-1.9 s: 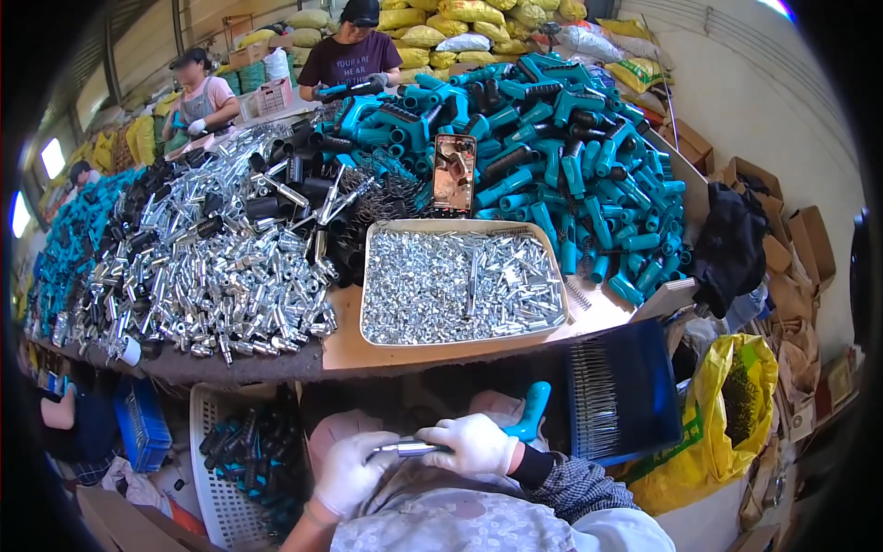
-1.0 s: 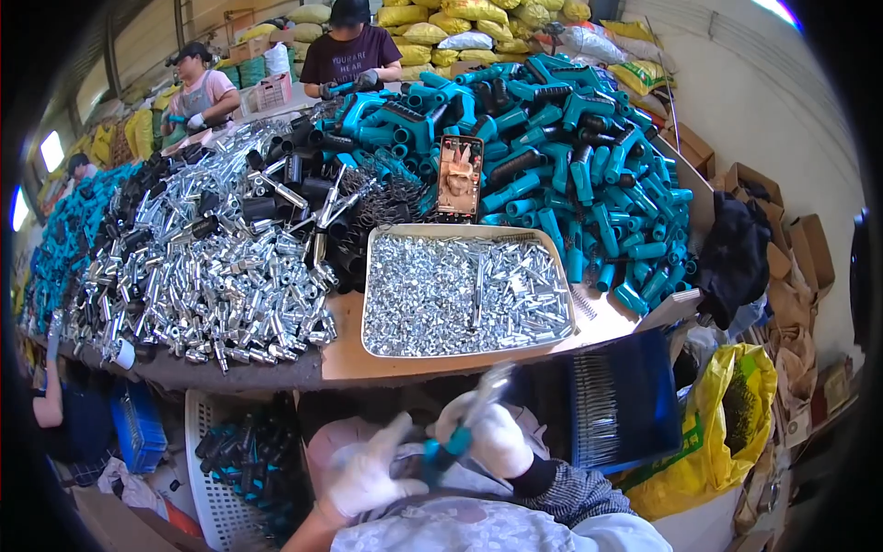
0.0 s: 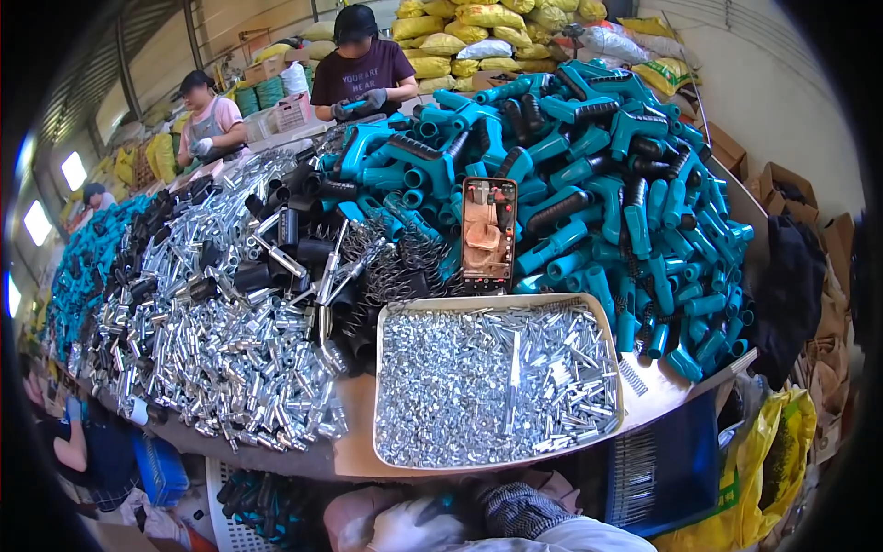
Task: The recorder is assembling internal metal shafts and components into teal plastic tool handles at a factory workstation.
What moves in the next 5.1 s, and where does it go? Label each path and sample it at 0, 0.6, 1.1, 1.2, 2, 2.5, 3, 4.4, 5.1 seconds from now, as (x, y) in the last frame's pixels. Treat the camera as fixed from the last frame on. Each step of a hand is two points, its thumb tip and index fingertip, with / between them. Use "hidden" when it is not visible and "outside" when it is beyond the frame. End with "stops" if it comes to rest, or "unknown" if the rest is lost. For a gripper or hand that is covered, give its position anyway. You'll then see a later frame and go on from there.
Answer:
teal handle with black grip and metal shaft: (444, 502) hidden hidden hidden (319, 516) (238, 551) hidden hidden hidden
left hand: (450, 524)/(440, 509) (449, 521)/(438, 500) (448, 504)/(438, 497) (447, 497)/(438, 490) (325, 539)/(308, 514) outside/(235, 549) (317, 546)/(314, 544) (201, 278)/(203, 273) (122, 445)/(138, 441)
right hand: (431, 436)/(436, 429) (437, 429)/(438, 423) (425, 464)/(425, 459) (428, 464)/(428, 457) (485, 456)/(477, 448) (486, 469)/(477, 464) (457, 493)/(444, 488) (312, 322)/(313, 320) (315, 323)/(320, 305)

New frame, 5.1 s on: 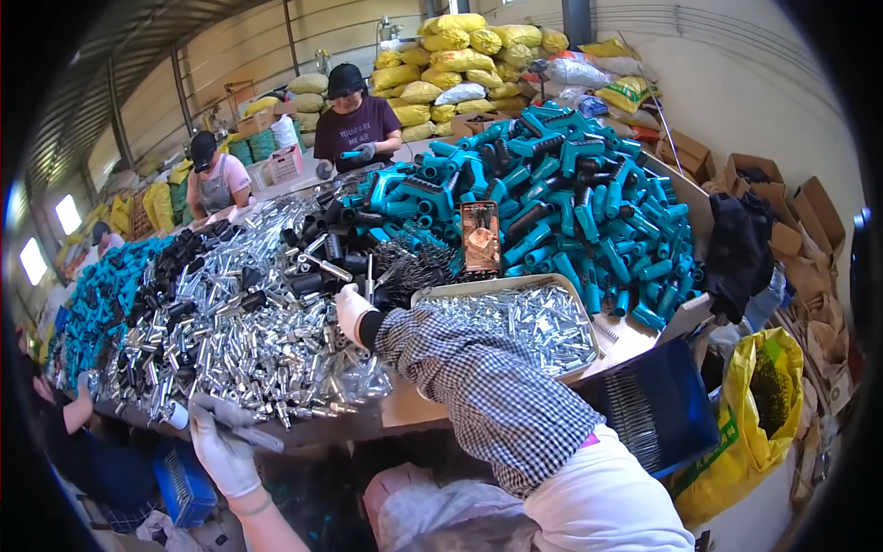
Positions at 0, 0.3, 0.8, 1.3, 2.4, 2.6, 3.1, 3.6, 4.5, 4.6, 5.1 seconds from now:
silver metal tube: (251, 435) (294, 500) (312, 486) (347, 446) (428, 447) (417, 458) (396, 459) (479, 452) (477, 481) (472, 484) (508, 472)
left hand: (189, 408)/(206, 406) (225, 477)/(243, 474) (264, 454)/(281, 447) (289, 421)/(303, 409) (450, 471)/(423, 413) (433, 475)/(410, 421) (381, 452)/(352, 424) (463, 456)/(452, 433) (484, 492)/(480, 476) (489, 491)/(480, 476) (511, 478)/(499, 469)
right hand: (347, 328)/(349, 316) (355, 315)/(355, 306) (376, 320)/(370, 313) (373, 345)/(372, 331) (430, 461)/(432, 440) (441, 357)/(440, 344) (466, 336)/(464, 329) (524, 449)/(514, 453) (618, 411)/(618, 409) (604, 407)/(606, 409) (613, 402)/(611, 399)

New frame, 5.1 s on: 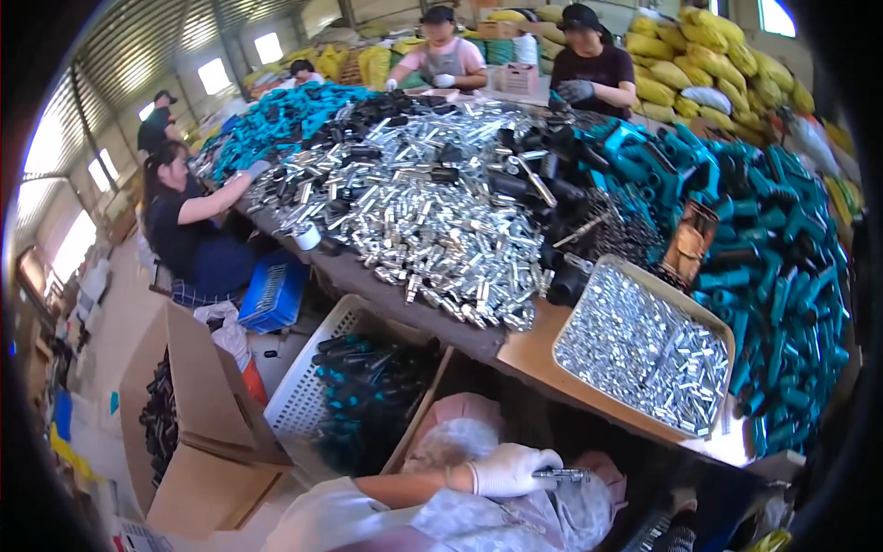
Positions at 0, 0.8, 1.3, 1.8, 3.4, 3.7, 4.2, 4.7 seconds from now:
silver metal tube: (557, 475) (546, 462) (546, 466) (536, 461) (518, 407) (513, 427) (525, 462) (526, 471)
short black coil spring: hidden hidden hidden hidden (555, 382) (558, 417) (564, 466) (560, 475)
thin metal valve rod: hidden hidden hidden (587, 469) (536, 456) (576, 451) (589, 471) (576, 475)
left hand: (554, 482)/(553, 466) (541, 473)/(545, 456) (541, 476)/(543, 460) (527, 477)/(535, 458) (511, 427)/(516, 403) (505, 445)/(509, 418) (514, 471)/(527, 451) (514, 480)/(519, 464)
right hand: (670, 487)/(672, 482) (678, 497)/(679, 499) (667, 501)/(675, 497) (618, 469)/(621, 465) (536, 466)/(535, 453) (592, 464)/(590, 458) (588, 478)/(589, 469) (564, 483)/(578, 463)

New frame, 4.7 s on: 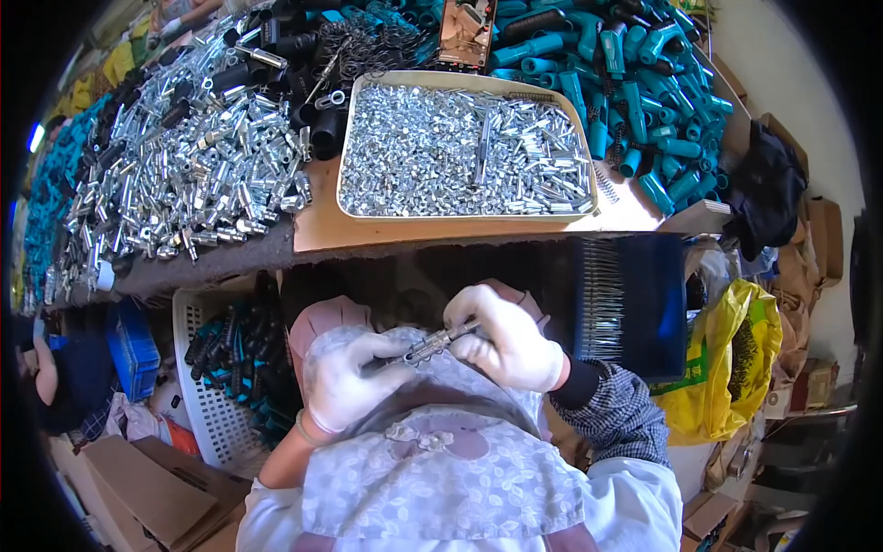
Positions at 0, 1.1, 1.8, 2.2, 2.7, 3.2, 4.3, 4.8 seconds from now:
silver metal tube: (411, 353) (397, 343) (402, 341) (399, 344) (392, 346) (391, 340) (399, 390) hidden
short black coil spring: (448, 337) (440, 319) (446, 319) (443, 319) (435, 321) (436, 311) hidden hidden
teal plastic tool handle: hidden (679, 191) (679, 191) (679, 191) (645, 168) (623, 197) (438, 377) (449, 345)
left hand: (406, 370)/(397, 351) (400, 358)/(396, 339) (404, 360)/(396, 340) (397, 362)/(389, 344) (396, 365)/(387, 345) (396, 356)/(387, 334) (434, 406)/(439, 363) (447, 379)/(445, 334)
right hand: (457, 345)/(458, 314) (545, 268)/(535, 251) (617, 161)/(630, 159) (616, 156)/(629, 155) (656, 143)/(664, 143) (643, 202)/(626, 181) (459, 374)/(443, 346) (517, 255)/(509, 243)

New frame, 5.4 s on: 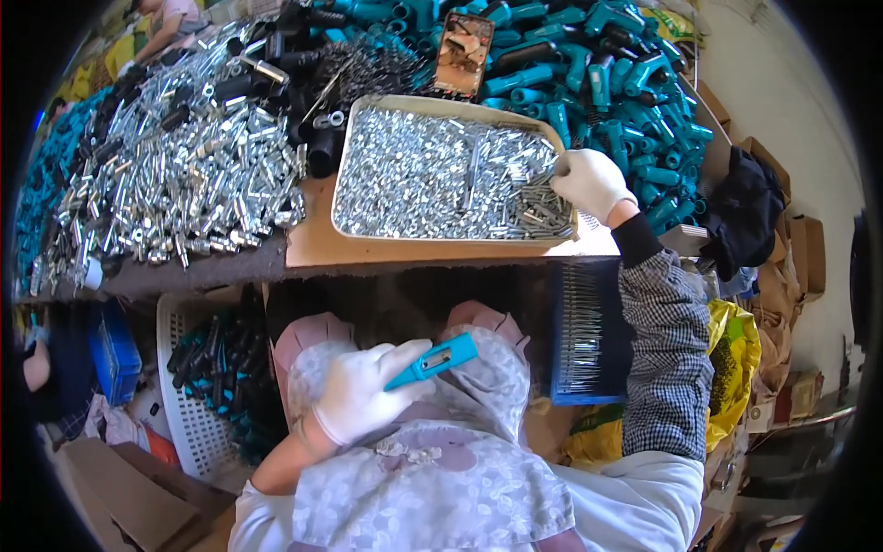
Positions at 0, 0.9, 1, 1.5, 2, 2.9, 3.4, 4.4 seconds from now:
teal plastic tool handle: (430, 362) (395, 371) (403, 376) (407, 348) (404, 346) (416, 335) (411, 340) (413, 343)
left hand: (428, 392)/(424, 347) (414, 389)/(401, 353) (418, 395)/(408, 358) (390, 373)/(395, 333) (392, 370)/(390, 334) (405, 364)/(400, 323) (400, 368)/(394, 322) (401, 365)/(398, 303)
right hand: (557, 183)/(563, 181) (414, 370)/(416, 351) (418, 377)/(425, 355) (420, 243)/(423, 230) (426, 191)/(435, 183) (460, 151)/(456, 152) (430, 272)/(426, 268) (419, 350)/(409, 328)

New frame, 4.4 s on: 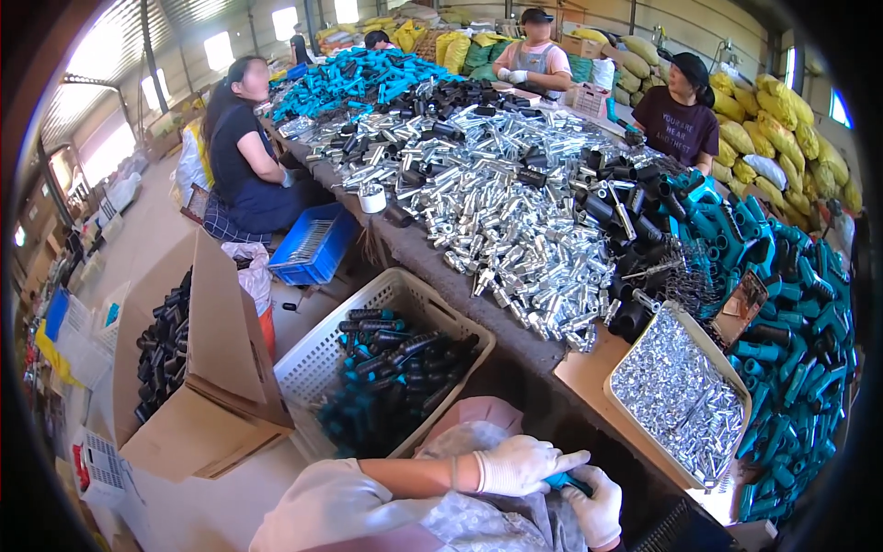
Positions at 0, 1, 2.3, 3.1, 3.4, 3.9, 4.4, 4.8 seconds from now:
silver metal tube: hidden hidden hidden hidden hidden (526, 487) (502, 468) (493, 466)
teal plastic tool handle: (566, 482) (567, 486) (574, 441) (586, 460) (584, 456) (580, 452) (550, 425) (542, 421)
black plastic sleeve: (631, 320) (631, 320) (631, 320) (631, 320) (631, 320) (631, 320) (631, 320) (629, 367)
left hand: (543, 489)/(587, 451) (547, 499)/(569, 476) (560, 459)/(574, 442) (562, 477)/(577, 453) (562, 475)/(573, 454) (562, 465)/(574, 449) (536, 423)/(552, 427) (526, 423)/(543, 427)
right hand: (569, 489)/(576, 471) (669, 399)/(675, 399) (600, 455)/(604, 447) (576, 463)/(590, 445) (571, 461)/(581, 445) (572, 451)/(581, 439) (628, 332)/(631, 328) (622, 317)/(623, 318)

